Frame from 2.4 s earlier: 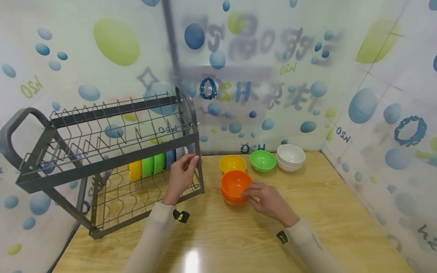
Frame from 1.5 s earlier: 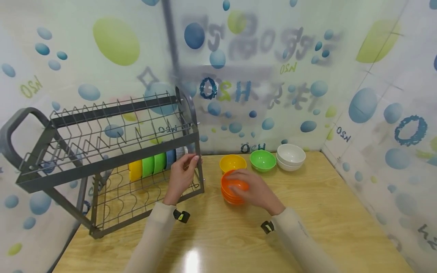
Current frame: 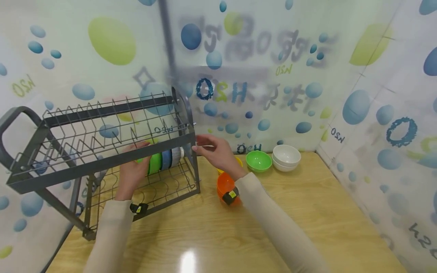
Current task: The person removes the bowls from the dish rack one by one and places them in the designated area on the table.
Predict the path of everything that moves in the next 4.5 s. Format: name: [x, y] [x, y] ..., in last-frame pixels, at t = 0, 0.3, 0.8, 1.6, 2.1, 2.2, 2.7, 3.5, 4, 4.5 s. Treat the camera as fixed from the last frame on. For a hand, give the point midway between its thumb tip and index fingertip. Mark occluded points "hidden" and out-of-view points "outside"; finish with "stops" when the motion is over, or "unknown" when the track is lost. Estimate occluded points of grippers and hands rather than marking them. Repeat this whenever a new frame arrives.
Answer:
yellow bowl: [131, 171] [131, 171] [131, 171] [131, 170] [126, 165] [125, 164] [124, 154] [137, 158] [148, 166] [164, 168]
left hand: [147, 147] [127, 149] [122, 158] [121, 165] [109, 161] [108, 157] [103, 164] [122, 167] [136, 175] [150, 182]
right hand: [191, 142] [188, 142] [187, 144] [186, 144] [186, 143] [186, 143] [187, 143] [187, 144] [188, 144] [194, 152]

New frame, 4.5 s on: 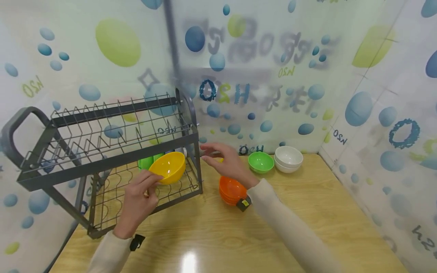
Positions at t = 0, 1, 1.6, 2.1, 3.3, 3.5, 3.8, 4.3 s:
yellow bowl: [168, 168] [208, 181] [217, 178] [225, 164] [233, 158] [232, 160] stops
left hand: [154, 181] [190, 193] [205, 191] [195, 167] [196, 155] stops
right hand: [197, 153] [221, 193] [229, 192] [234, 178] [237, 167] [235, 170] [234, 171] [234, 173]

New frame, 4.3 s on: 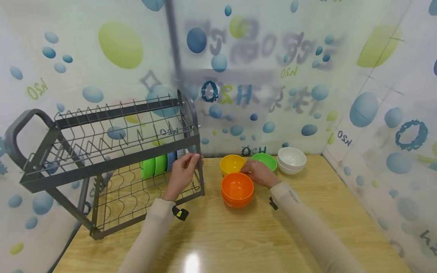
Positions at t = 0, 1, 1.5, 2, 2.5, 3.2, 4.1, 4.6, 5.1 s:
green bowl: [148, 168] [148, 168] [148, 168] [148, 168] [148, 168] [148, 168] [147, 169] [140, 161] [139, 150]
left hand: [197, 157] [197, 157] [197, 157] [182, 152] [155, 150] [140, 157] [133, 165] [121, 156] [123, 161]
right hand: [236, 174] [234, 161] [217, 158] [204, 149] [194, 145] stops

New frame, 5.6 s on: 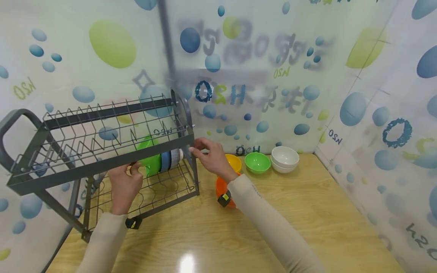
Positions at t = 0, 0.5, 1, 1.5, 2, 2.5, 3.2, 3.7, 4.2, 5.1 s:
green bowl: [148, 155] [160, 162] [170, 166] [190, 175] [207, 182] [217, 181] [231, 164] [245, 150] [253, 149] [255, 159]
left hand: [133, 160] [146, 171] [154, 181] [171, 189] [187, 194] [203, 193] [186, 158] [186, 150] [192, 156] [192, 157]
right hand: [187, 147] [186, 147] [191, 148] [203, 171] [216, 195] [226, 196] [238, 178] [247, 162] [253, 159] [255, 169]

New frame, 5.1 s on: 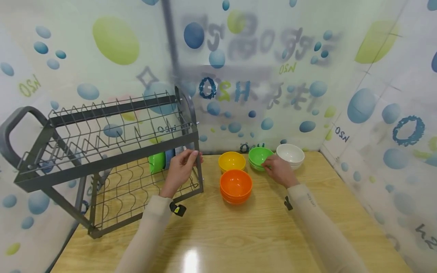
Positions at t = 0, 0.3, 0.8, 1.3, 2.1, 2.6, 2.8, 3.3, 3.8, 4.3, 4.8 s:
left hand: [196, 154] [196, 154] [196, 155] [196, 155] [196, 155] [191, 152] [182, 150] [159, 148] [151, 156] [151, 157] [146, 155]
right hand: [259, 167] [259, 167] [259, 167] [252, 163] [223, 153] [206, 148] [200, 147] [190, 142] stops

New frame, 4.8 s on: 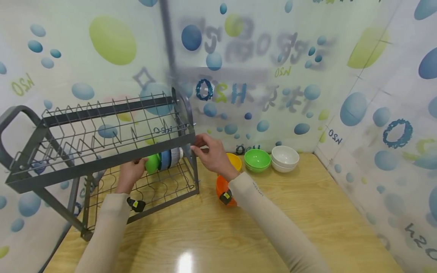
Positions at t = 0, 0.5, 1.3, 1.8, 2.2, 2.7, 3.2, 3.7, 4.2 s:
green bowl: [152, 163] [148, 158] [148, 149] [151, 149] [156, 153] [162, 163] [179, 169] [204, 179] [216, 184]
left hand: [141, 156] [136, 149] [136, 155] [141, 159] [146, 166] [152, 178] [170, 188] [194, 196] [203, 199]
right hand: [187, 145] [187, 144] [188, 145] [188, 145] [188, 144] [193, 149] [201, 167] [212, 191] [221, 198]

